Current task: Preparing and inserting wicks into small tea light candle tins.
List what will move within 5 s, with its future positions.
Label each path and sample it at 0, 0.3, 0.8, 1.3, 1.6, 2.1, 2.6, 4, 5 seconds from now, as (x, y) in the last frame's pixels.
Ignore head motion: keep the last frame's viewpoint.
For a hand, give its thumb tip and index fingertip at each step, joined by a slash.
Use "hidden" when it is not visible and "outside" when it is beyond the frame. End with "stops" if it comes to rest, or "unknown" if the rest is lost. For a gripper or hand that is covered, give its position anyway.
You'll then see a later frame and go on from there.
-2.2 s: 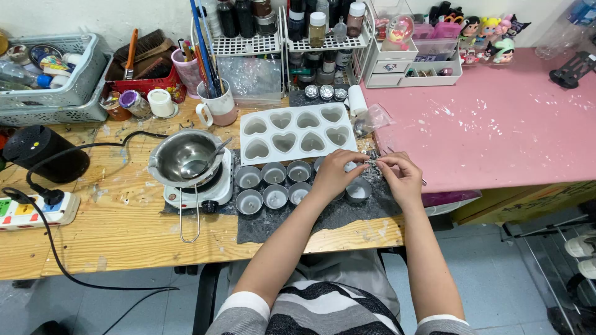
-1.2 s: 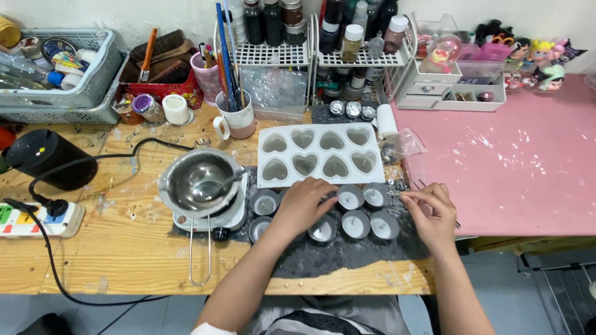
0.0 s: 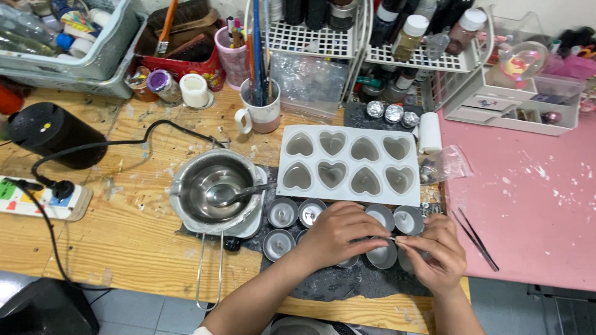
small white wick with metal tab: (392, 239) (393, 236) (412, 230) (395, 208) (351, 183) (373, 148) (366, 148) stops
left hand: (383, 247)/(385, 236) (381, 242)/(384, 231) (386, 249)/(386, 224) (350, 217)/(334, 194) (350, 221)/(334, 193) (349, 221)/(332, 195) (348, 220)/(333, 194) (347, 222)/(332, 194) (349, 220)/(332, 199)
right hand: (397, 246)/(403, 237) (397, 242)/(404, 235) (421, 234)/(427, 229) (404, 214)/(407, 207) (358, 187)/(359, 180) (380, 151)/(382, 148) (371, 150)/(372, 147) (370, 152)/(370, 149) (374, 149)/(376, 146)

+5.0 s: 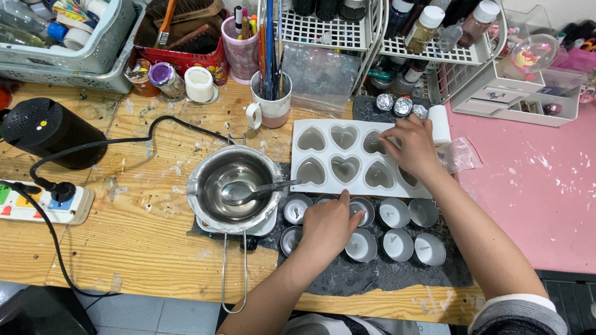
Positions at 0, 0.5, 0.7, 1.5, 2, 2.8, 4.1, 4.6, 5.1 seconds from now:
small white wick with metal tab: (377, 141) (395, 155) (401, 151) (448, 230) hidden hidden hidden hidden hidden
small white wick with metal tab: hidden hidden hidden hidden (437, 201) (449, 196) (398, 224) (396, 221) (393, 222)
left hand: (363, 215)/(344, 194) (363, 215)/(345, 192) (363, 216)/(345, 193) (367, 216)/(353, 199) (370, 215)/(355, 200) (386, 226)/(380, 211) (396, 227)/(394, 219) (396, 228)/(399, 220) (392, 229)/(393, 223)
right hand: (383, 142)/(385, 139) (403, 161)/(405, 155) (409, 157)/(410, 153) (454, 239)/(454, 234) (444, 211)/(445, 204) (465, 194)/(465, 192) (395, 230)/(397, 219) (394, 229)/(395, 220) (391, 229)/(389, 218)

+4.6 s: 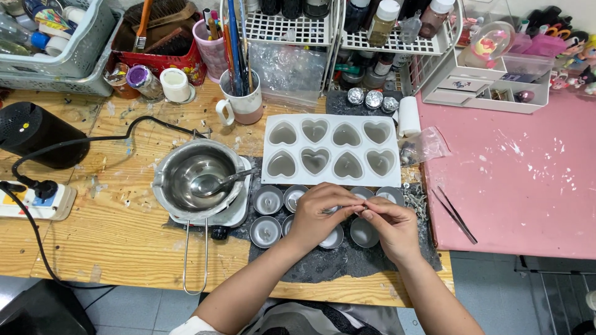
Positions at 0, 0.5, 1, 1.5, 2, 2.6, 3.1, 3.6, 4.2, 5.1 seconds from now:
small white wick with metal tab: (363, 206) (360, 206) (358, 203) (359, 208) (360, 203) (359, 202) (359, 201) (358, 202) (361, 193) (329, 166)
left hand: (358, 210)/(360, 202) (354, 211)/(354, 205) (353, 210)/(353, 203) (355, 212)/(355, 204) (355, 210)/(353, 204) (354, 210)/(352, 201) (354, 210)/(349, 204) (350, 212)/(349, 205) (341, 206)/(333, 182) (333, 201)/(315, 178)
right hand: (366, 215)/(365, 206) (362, 214)/(359, 204) (354, 219)/(361, 201) (360, 214)/(364, 208) (362, 208)/(366, 201) (365, 206)/(367, 200) (367, 204)/(368, 199) (366, 205)/(366, 199) (372, 195)/(372, 189) (337, 168)/(338, 162)

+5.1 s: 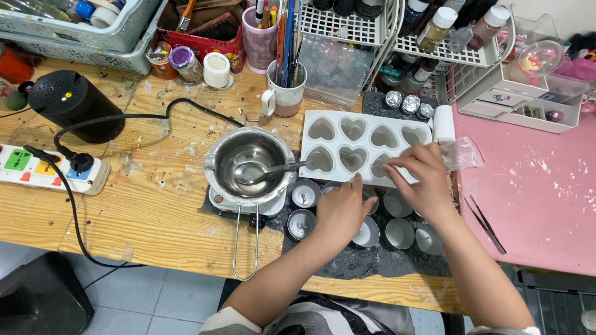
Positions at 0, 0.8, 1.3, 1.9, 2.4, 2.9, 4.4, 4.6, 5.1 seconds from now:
small white wick with metal tab: (379, 166) (352, 158) (351, 158) (351, 159) (352, 159) hidden hidden hidden hidden
left hand: (374, 201)/(355, 176) (368, 196)/(346, 183) (367, 196)/(346, 189) (367, 196)/(347, 189) (368, 195)/(347, 189) (369, 194)/(350, 189) (382, 202)/(373, 187) (381, 202)/(372, 187) (384, 205)/(378, 191)
right hand: (387, 168)/(389, 162) (357, 163)/(356, 158) (356, 164)/(355, 159) (357, 163)/(355, 159) (357, 163)/(356, 159) (425, 164)/(423, 155) (438, 219)/(440, 207) (440, 218)/(441, 208) (446, 231)/(445, 219)

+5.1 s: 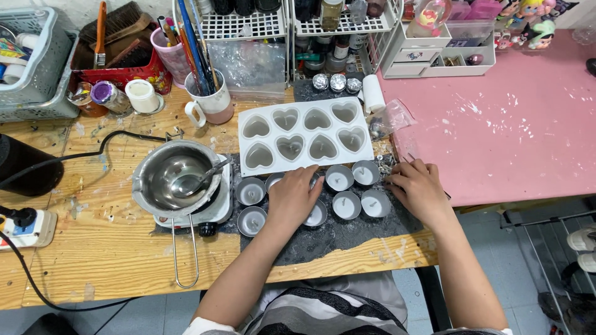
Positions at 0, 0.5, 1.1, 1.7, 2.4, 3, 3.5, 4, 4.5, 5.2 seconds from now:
small white wick with metal tab: hidden hidden hidden hidden hidden hidden (404, 163) (388, 174) (368, 175) (366, 180)
left hand: (321, 181)/(315, 168) (334, 188)/(329, 176) (392, 203)/(389, 190) (393, 198)/(386, 195) (399, 202)/(384, 200) (398, 201)/(386, 192) (396, 199)/(385, 200) (386, 185)/(382, 174) (364, 184)/(365, 169) (363, 189)/(365, 173)
right hand: (390, 190)/(387, 179) (392, 190)/(389, 182) (391, 179)/(392, 173) (393, 175)/(392, 168) (393, 173)/(394, 167) (393, 167)/(397, 165) (412, 158)/(414, 156) (392, 179)/(394, 175) (373, 180)/(372, 174) (370, 185)/(369, 183)

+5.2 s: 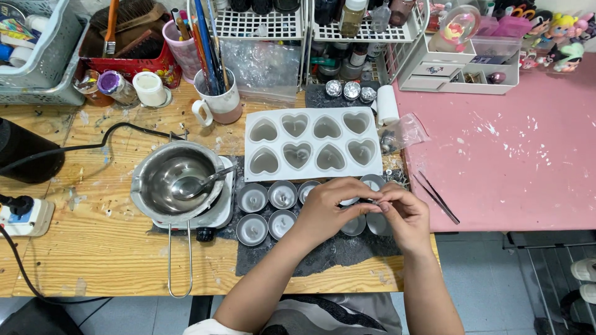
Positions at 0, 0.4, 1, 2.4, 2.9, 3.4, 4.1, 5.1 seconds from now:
small white wick with metal tab: (378, 200) (383, 198) (381, 196) (376, 196) (385, 183) (352, 145) (340, 159) (357, 114)
left hand: (374, 211)/(378, 194) (374, 205)/(380, 194) (377, 200)/(380, 187) (369, 204)/(376, 192) (349, 193)/(350, 176) (341, 176)/(330, 148) (333, 169)/(333, 156) (337, 183)/(332, 176)
right hand: (380, 204)/(380, 202) (380, 202)/(383, 199) (379, 200)/(382, 199) (380, 202)/(382, 194) (397, 188)/(396, 181) (365, 148)/(359, 139) (352, 162)/(349, 148) (363, 119)/(361, 114)

